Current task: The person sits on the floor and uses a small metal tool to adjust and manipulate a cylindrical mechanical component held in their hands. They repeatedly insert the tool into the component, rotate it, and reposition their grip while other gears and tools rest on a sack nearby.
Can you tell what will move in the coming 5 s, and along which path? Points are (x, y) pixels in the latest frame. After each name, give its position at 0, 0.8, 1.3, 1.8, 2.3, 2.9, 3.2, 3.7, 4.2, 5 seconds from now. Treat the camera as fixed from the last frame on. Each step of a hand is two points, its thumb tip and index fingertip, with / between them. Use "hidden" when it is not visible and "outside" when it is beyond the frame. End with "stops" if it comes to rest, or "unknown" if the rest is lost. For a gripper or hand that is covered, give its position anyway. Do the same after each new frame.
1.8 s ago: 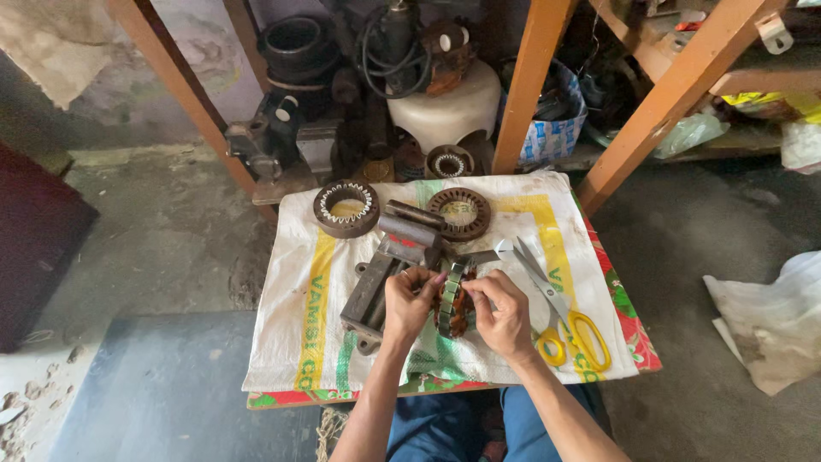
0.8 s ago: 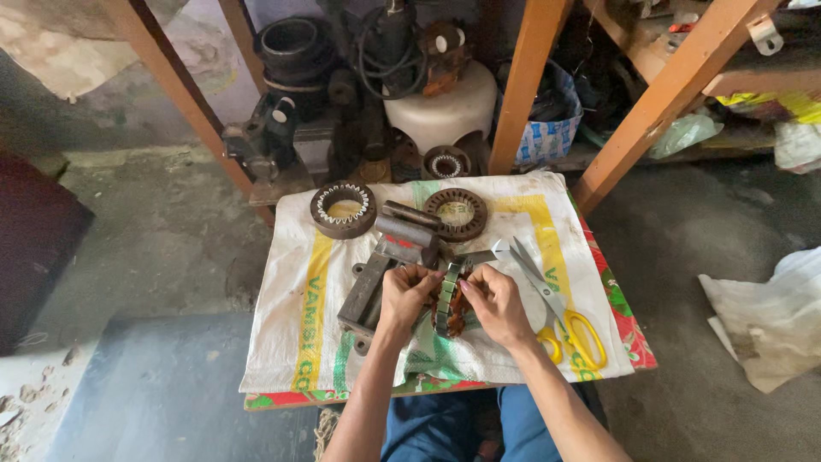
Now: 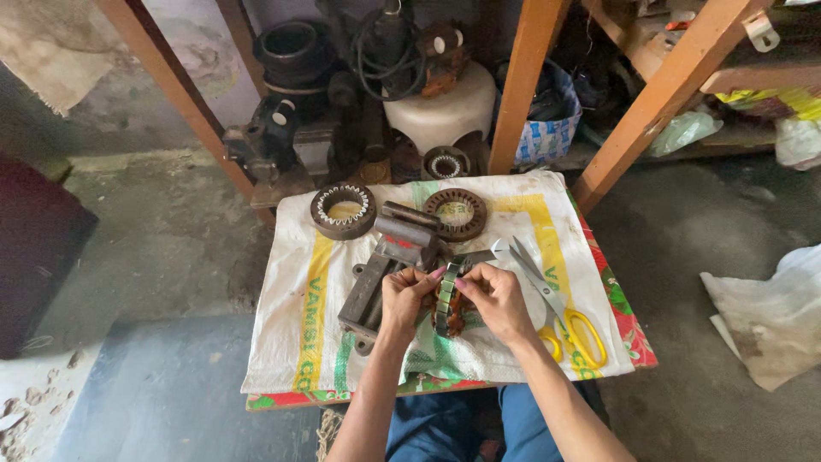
left hand: (436, 274)/(433, 284) (433, 273)/(432, 283) (432, 276)/(430, 281) (431, 279)/(432, 285) (437, 276)/(439, 280) (435, 277)/(438, 281) (433, 278)/(436, 278) (432, 279)/(435, 285) (431, 284)/(433, 289) (465, 318)/(418, 280)
right hand: (458, 283)/(464, 289) (461, 285)/(473, 294) (459, 279)/(463, 279) (460, 282)/(462, 283) (464, 285)/(460, 280) (463, 290)/(463, 275) (457, 293)/(455, 278) (456, 296)/(456, 288) (450, 301)/(457, 297) (496, 307)/(503, 294)

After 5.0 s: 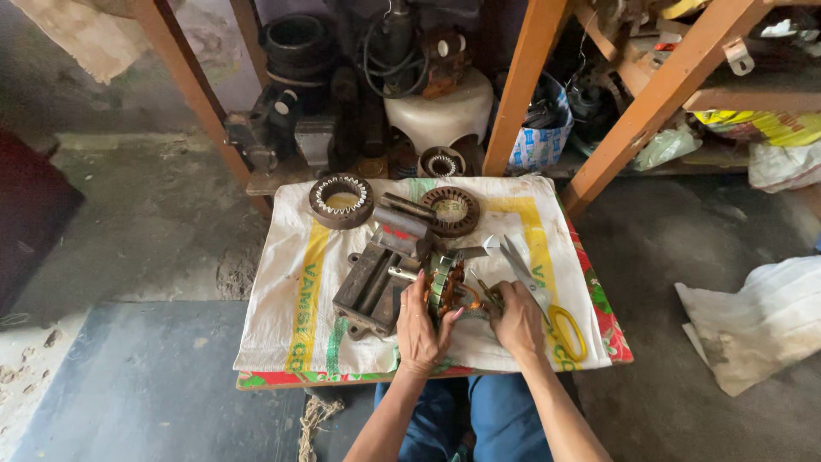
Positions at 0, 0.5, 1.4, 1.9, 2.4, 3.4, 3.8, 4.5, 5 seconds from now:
small screwdriver: (491, 298) (493, 289) (477, 290) (477, 290) (477, 295) (467, 289) stops
right hand: (489, 303)/(495, 291) (497, 297)/(500, 292) (486, 294)/(478, 276) (489, 297)/(478, 280) (487, 302)/(479, 288) (480, 296)/(469, 281) (475, 294)/(471, 288) (479, 297)/(471, 283) (483, 299)/(470, 282)

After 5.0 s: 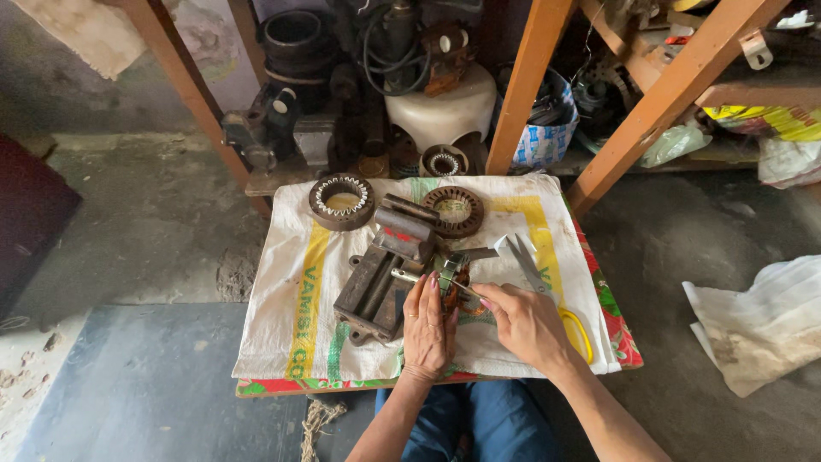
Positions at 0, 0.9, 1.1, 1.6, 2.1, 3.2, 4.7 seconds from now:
small screwdriver: (476, 295) (462, 285) (461, 283) (459, 287) (458, 287) (470, 294) (471, 289)
right hand: (489, 303)/(475, 285) (477, 293)/(460, 277) (477, 292)/(461, 278) (472, 292)/(459, 285) (472, 294)/(459, 282) (491, 304)/(472, 288) (496, 301)/(475, 285)

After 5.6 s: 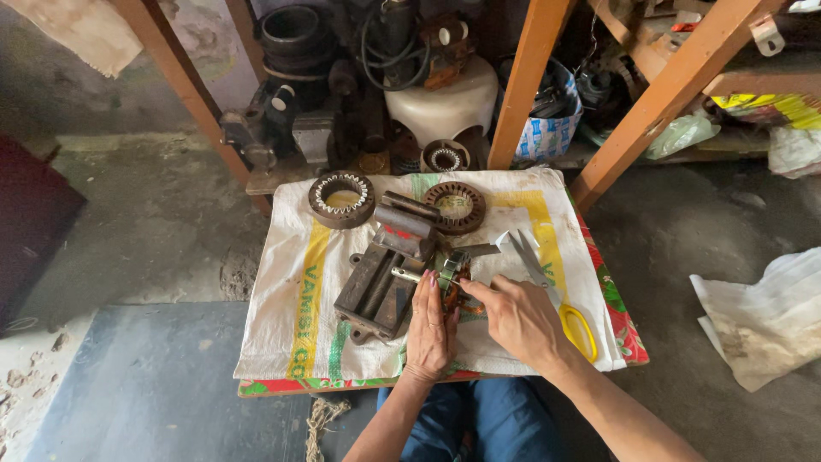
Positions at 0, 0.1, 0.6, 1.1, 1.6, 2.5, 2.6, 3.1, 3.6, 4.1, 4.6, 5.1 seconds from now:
small screwdriver: (463, 285) (462, 284) (462, 285) (464, 289) (520, 289) hidden hidden hidden hidden hidden hidden hidden
left hand: (454, 311)/(433, 278) (454, 312)/(432, 277) (452, 311)/(432, 278) (454, 314)/(431, 280) (461, 314)/(416, 277) (459, 310)/(431, 274) (459, 310)/(430, 274) (458, 310)/(435, 274) (458, 307)/(435, 271) (457, 307)/(423, 269) (458, 307)/(423, 271) (468, 319)/(436, 280)
right hand: (487, 301)/(463, 280) (488, 301)/(464, 281) (482, 294)/(463, 284) (476, 295)/(465, 287) (527, 293)/(517, 280) (471, 285)/(465, 281) (467, 286)/(463, 279) (468, 287)/(463, 283) (477, 276)/(467, 278) (472, 285)/(473, 276) (442, 302)/(447, 285) (456, 295)/(460, 281)

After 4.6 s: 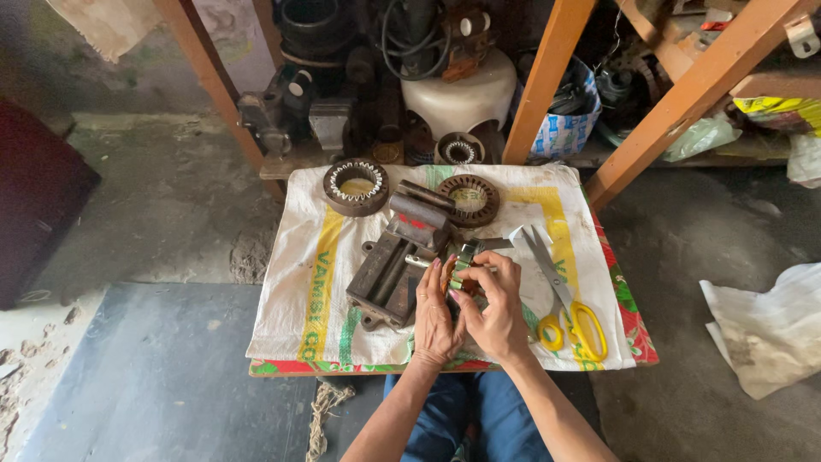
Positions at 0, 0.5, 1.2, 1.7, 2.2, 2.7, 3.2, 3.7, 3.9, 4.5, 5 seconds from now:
left hand: (470, 298)/(437, 260) (478, 310)/(448, 270) (473, 305)/(449, 266) (477, 301)/(452, 266) (476, 300)/(452, 266) (474, 302)/(459, 271) (474, 302)/(458, 271) (473, 301)/(456, 272) (473, 302)/(456, 272) (472, 301)/(452, 269) (474, 301)/(450, 268)
right hand: (455, 292)/(461, 275) (469, 285)/(474, 272) (461, 284)/(463, 273) (472, 280)/(472, 269) (475, 274)/(477, 266) (475, 275)/(477, 271) (476, 278)/(475, 271) (481, 283)/(472, 276) (482, 284)/(473, 277) (475, 287)/(470, 277) (462, 277)/(468, 276)

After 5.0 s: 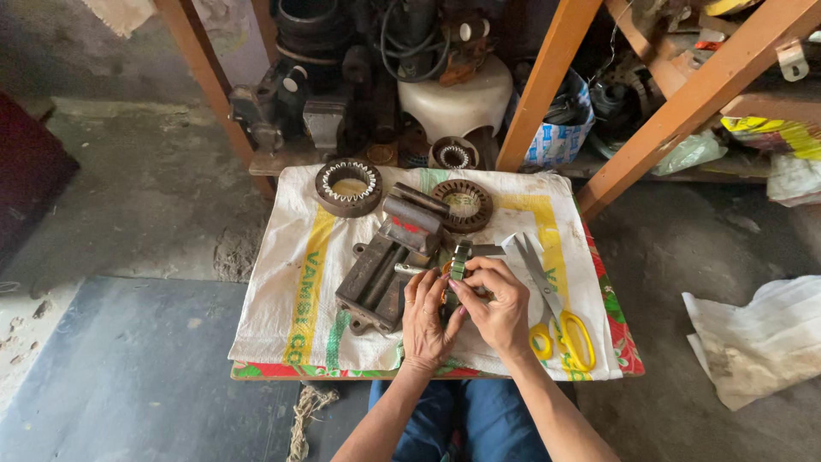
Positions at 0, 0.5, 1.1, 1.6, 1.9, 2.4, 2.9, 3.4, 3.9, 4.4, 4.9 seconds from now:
small screwdriver: hidden hidden (504, 323) (494, 304) (530, 287) (482, 288) stops
right hand: (456, 284)/(463, 282) (456, 279)/(466, 278) (501, 268)/(502, 260) (486, 308)/(498, 303) (524, 287)/(527, 280) (496, 296)/(487, 281) stops

